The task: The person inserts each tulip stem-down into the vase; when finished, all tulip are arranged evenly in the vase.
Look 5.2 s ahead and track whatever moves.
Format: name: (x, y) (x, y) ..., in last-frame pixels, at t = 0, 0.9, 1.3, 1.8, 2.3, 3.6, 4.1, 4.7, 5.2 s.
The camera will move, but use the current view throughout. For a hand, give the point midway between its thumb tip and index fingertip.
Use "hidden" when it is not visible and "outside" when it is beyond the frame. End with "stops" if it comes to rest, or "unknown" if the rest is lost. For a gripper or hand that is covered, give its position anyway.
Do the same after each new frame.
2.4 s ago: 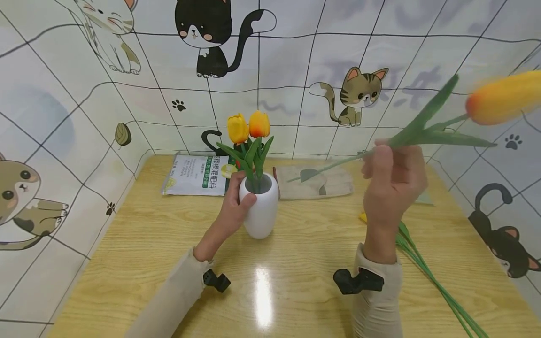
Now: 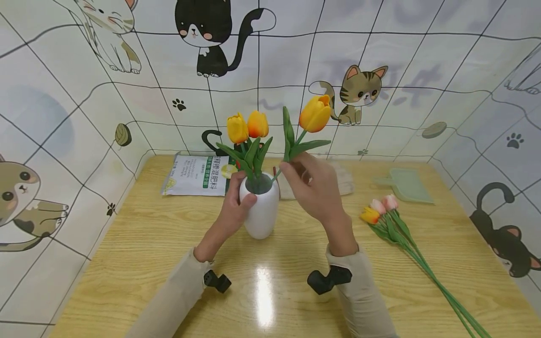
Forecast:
yellow-orange tulip: (295, 146) (280, 152) (279, 152) (275, 153) stops
right hand: (286, 167) (276, 173) (275, 176) stops

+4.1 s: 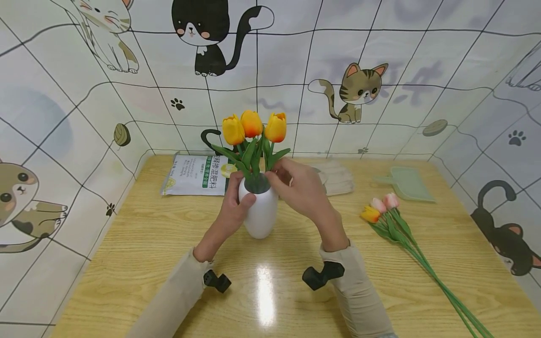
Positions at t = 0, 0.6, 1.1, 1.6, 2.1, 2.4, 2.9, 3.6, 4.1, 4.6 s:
right hand: (273, 176) (273, 176) (272, 177) (272, 178) (273, 178) (276, 176) (309, 186) (358, 213) (377, 223) (396, 230)

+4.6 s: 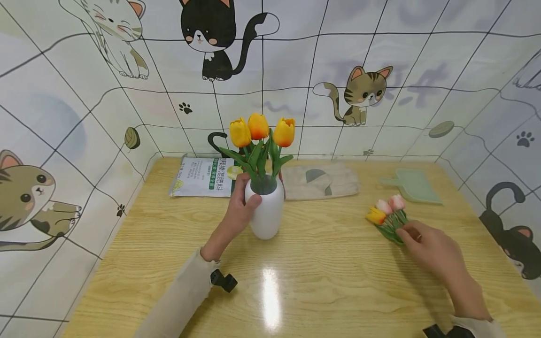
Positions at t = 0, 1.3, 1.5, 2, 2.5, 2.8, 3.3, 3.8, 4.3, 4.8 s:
yellow-orange tulip: (396, 238) (407, 246) (408, 246) (404, 244) (399, 238) (395, 232) (388, 226) (379, 217) (356, 208) (339, 190)
right hand: (402, 232) (411, 251) (409, 250) (408, 246) (402, 242) (398, 236) (389, 228) (380, 221) (362, 209) (351, 194)

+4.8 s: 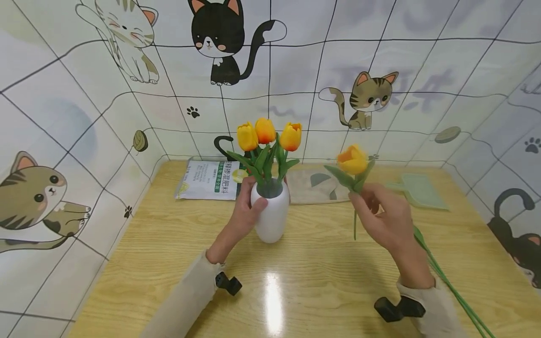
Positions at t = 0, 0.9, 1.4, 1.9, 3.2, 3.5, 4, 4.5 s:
yellow-orange tulip: (355, 188) (351, 154) (418, 163) hidden (350, 155) (326, 157) (314, 157) (298, 163)
right hand: (357, 197) (347, 159) (397, 161) unknown

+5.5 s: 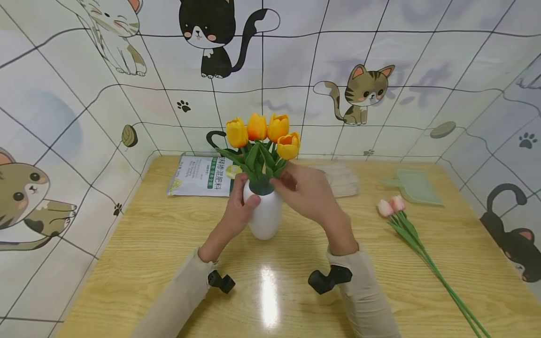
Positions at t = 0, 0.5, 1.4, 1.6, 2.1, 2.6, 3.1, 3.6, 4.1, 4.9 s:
right hand: (278, 181) (281, 183) (281, 185) (281, 186) (280, 186) (301, 203) (351, 224) (404, 237) (411, 244) (419, 250)

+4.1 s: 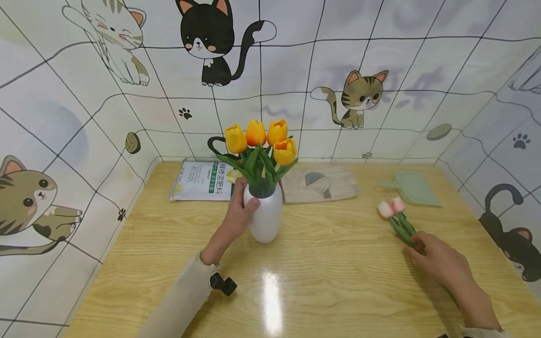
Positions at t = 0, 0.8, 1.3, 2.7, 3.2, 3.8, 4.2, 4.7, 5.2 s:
pink tulip: (411, 243) (412, 245) (406, 240) (346, 202) (325, 180) (315, 154) (319, 143) (356, 143) (407, 157)
right hand: (410, 245) (418, 251) (414, 245) (358, 203) (337, 185) (324, 161) (326, 153) (355, 154) (390, 161)

